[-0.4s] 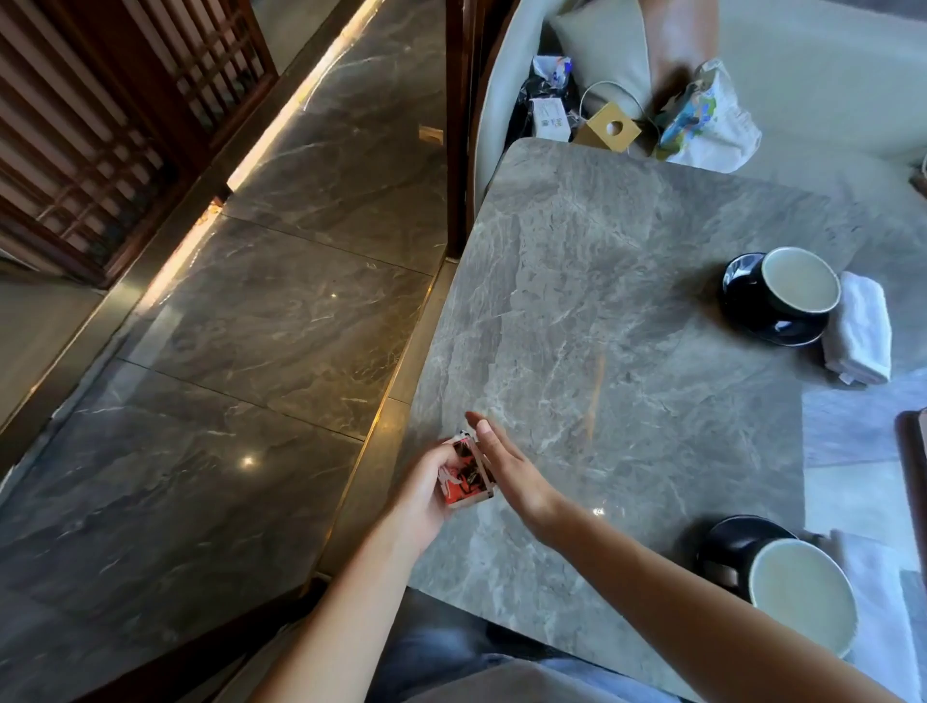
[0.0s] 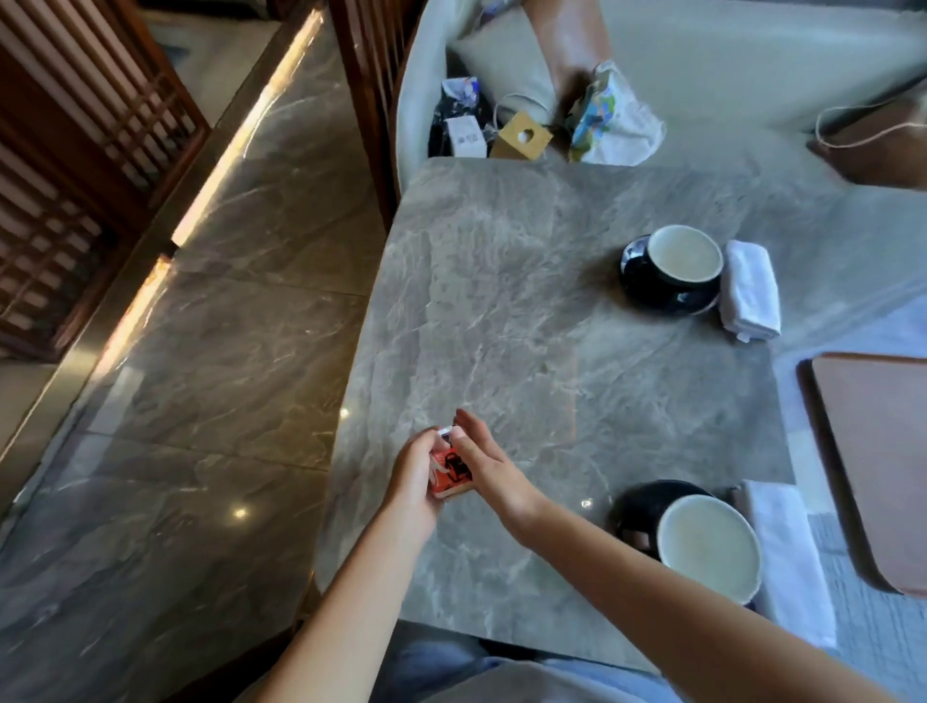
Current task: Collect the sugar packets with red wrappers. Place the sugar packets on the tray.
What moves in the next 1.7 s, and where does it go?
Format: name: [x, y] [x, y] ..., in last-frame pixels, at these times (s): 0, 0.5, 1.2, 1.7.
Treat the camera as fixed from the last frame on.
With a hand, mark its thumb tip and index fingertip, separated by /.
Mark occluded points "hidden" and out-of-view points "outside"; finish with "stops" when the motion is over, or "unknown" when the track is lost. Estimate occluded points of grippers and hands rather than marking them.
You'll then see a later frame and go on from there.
bunch of red sugar packets: [450, 467] [678, 480] [865, 448] [863, 391]
left hand: [445, 439]/[459, 439] [674, 448]/[695, 445] [884, 425]/[851, 420] [852, 356]/[837, 367]
right hand: [446, 436]/[451, 412] [677, 504]/[662, 401] [879, 445]/[863, 440] [883, 388]/[863, 380]

